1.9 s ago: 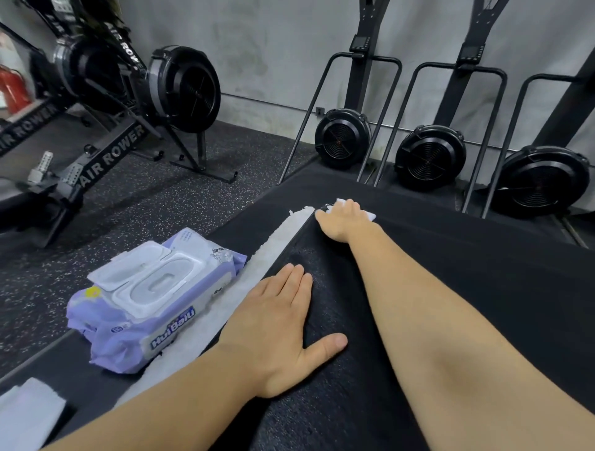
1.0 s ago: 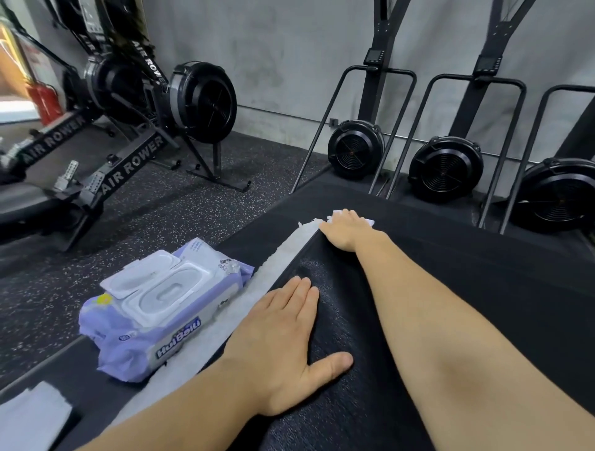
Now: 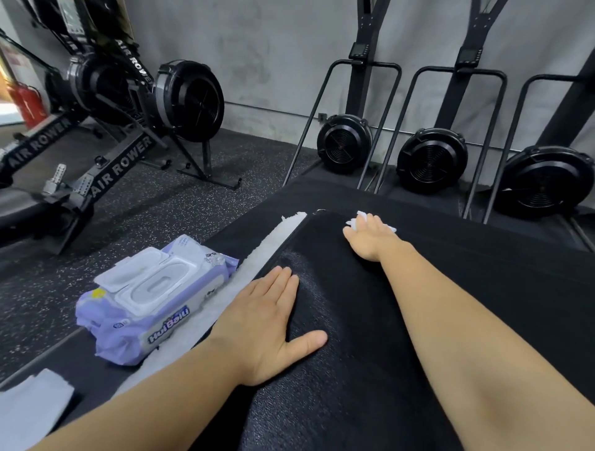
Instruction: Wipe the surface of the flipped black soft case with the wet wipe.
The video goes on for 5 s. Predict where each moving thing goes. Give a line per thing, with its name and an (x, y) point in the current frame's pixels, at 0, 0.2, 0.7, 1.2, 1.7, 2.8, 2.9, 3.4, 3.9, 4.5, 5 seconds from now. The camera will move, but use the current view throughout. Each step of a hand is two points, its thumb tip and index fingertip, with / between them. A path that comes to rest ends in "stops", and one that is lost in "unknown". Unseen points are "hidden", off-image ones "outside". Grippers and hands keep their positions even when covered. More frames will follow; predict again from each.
folded white wet wipe: (370, 223) (438, 242) (374, 237) (396, 250) (410, 257) (386, 266) (353, 260) (454, 304) (346, 271) (475, 343) (323, 309)
left hand: (322, 336)/(299, 268) (322, 336)/(298, 269) (321, 336)/(298, 266) (322, 336)/(298, 267) (321, 336)/(298, 267) (321, 335)/(297, 266) (321, 335)/(299, 266) (321, 336)/(296, 269) (323, 335)/(302, 268) (322, 335)/(298, 270) outside/(249, 378)
right hand: (348, 227)/(359, 213) (415, 247)/(426, 234) (340, 236)/(360, 232) (374, 253)/(383, 239) (367, 250)/(400, 246) (340, 257)/(378, 253) (311, 255)/(346, 244) (419, 305)/(433, 288) (301, 265)/(332, 258) (431, 345)/(446, 320) (274, 317)/(308, 286)

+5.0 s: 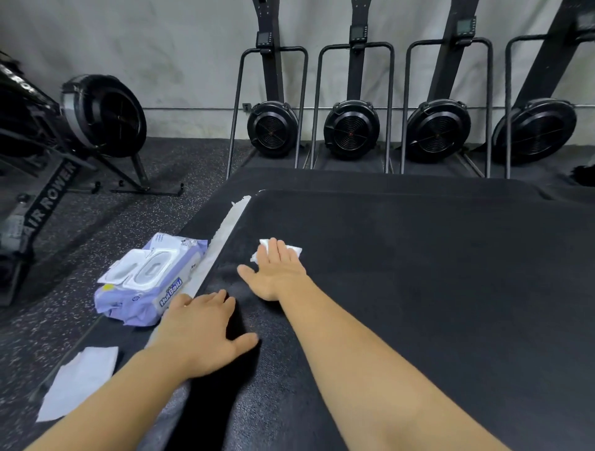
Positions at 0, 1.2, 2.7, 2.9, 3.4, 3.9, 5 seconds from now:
folded white wet wipe: (276, 253) (288, 274) (372, 296) (348, 294) (278, 296) (376, 322) (388, 357)
left hand: (259, 334)/(237, 304) (259, 342)/(234, 288) (258, 341)/(232, 289) (258, 341)/(232, 288) (256, 341)/(226, 292) (215, 408)/(206, 351) (216, 408)/(205, 348)
right hand: (244, 265)/(263, 242) (261, 284)/(272, 265) (341, 311)/(352, 282) (302, 305)/(332, 277) (248, 312)/(262, 283) (333, 337)/(355, 302) (341, 373)/(361, 334)

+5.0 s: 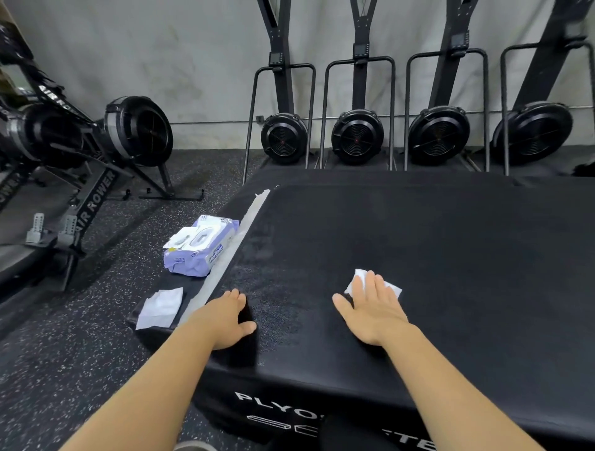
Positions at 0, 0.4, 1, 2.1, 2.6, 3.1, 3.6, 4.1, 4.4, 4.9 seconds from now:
folded white wet wipe: (372, 287) (271, 295) (357, 297) (364, 316) (251, 326) (354, 339) (251, 337) (341, 355) (286, 357) (340, 380)
left hand: (254, 318)/(244, 285) (244, 318)/(244, 286) (253, 320)/(244, 286) (203, 345)/(224, 322) (203, 350)/(226, 325) (199, 350)/(223, 326) (193, 348)/(223, 326) (199, 346)/(222, 328) (197, 348)/(224, 330) (256, 336)/(218, 352)
right hand: (338, 295)/(354, 276) (241, 306)/(257, 283) (331, 308)/(341, 283) (335, 332)/(344, 299) (217, 350)/(234, 313) (331, 365)/(334, 323) (215, 375)/(234, 324) (319, 397)/(319, 339) (251, 404)/(266, 339) (322, 430)/(318, 364)

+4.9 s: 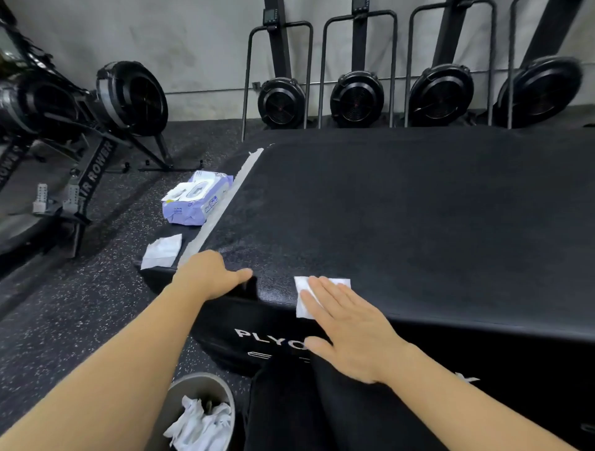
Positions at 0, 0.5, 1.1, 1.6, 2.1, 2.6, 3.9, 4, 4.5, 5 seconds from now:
folded white wet wipe: (321, 297) (437, 304) (339, 281) (442, 282) (340, 261) (436, 265) (369, 238) (336, 238) (419, 227) (352, 228)
left hand: (248, 269)/(214, 280) (290, 265)/(271, 252) (289, 267)/(268, 250) (310, 255)/(286, 258) (304, 260)/(284, 263) (308, 259)/(282, 257) (306, 259)/(280, 261) (298, 257)/(280, 262) (306, 259)/(281, 264) (307, 258)/(282, 263)
right hand: (305, 335)/(302, 285) (406, 339)/(418, 285) (318, 306)/(322, 266) (405, 305)/(421, 266) (315, 281)/(327, 248) (401, 277)/(417, 251) (334, 244)/(359, 226) (306, 248)/(326, 227) (398, 236)/(404, 230) (321, 235)/(341, 221)

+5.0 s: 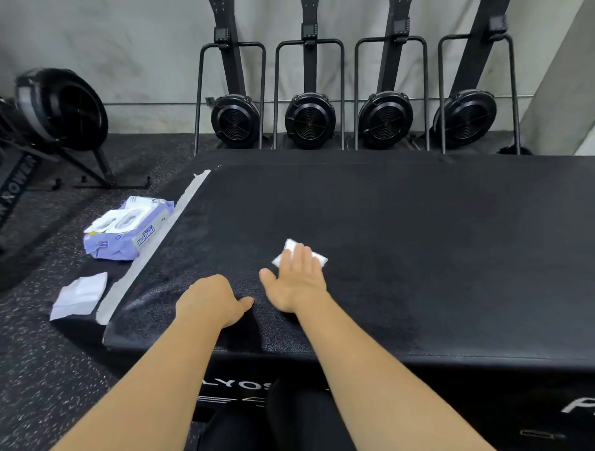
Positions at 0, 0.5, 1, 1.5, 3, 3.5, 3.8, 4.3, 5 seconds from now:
folded white wet wipe: (299, 258) (340, 243) (330, 243) (297, 241) (367, 219) (284, 218) (319, 212) (351, 208) (333, 202)
left hand: (251, 294)/(223, 302) (251, 294)/(222, 302) (252, 294)/(224, 300) (250, 291)/(222, 293) (283, 273)/(248, 246) (282, 275)/(251, 262) (282, 273)/(249, 251) (284, 275)/(253, 262) (283, 270)/(250, 252)
right hand: (266, 268)/(289, 250) (321, 253)/(326, 245) (296, 252)/(320, 237) (281, 249)/(284, 238) (349, 225)/(357, 212) (261, 225)/(275, 211) (301, 220)/(308, 213) (322, 213)/(341, 203) (318, 208)/(321, 201)

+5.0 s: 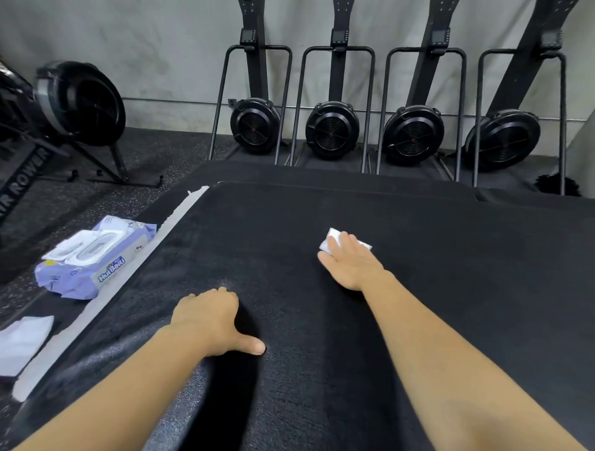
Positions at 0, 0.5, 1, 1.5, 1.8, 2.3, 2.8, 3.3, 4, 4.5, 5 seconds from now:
folded white wet wipe: (343, 245) (364, 243) (313, 230) (378, 230) (316, 221) (379, 218) (312, 209) (372, 205) (311, 196) (373, 195) (307, 193)
left hand: (266, 342)/(232, 306) (278, 263)/(253, 251) (279, 239)/(269, 237) (288, 227)/(282, 216) (282, 232)/(277, 214) (287, 230)/(282, 219) (288, 231)/(283, 220) stops
right hand: (323, 253)/(329, 241) (329, 242)/(359, 231) (293, 237)/(301, 221) (349, 233)/(368, 221) (292, 227)/(307, 212) (363, 225)/(367, 222) (290, 212)/(301, 206) (358, 210)/(362, 210) (298, 199)/(302, 197) (352, 196)/(366, 191) (292, 196)/(300, 189)

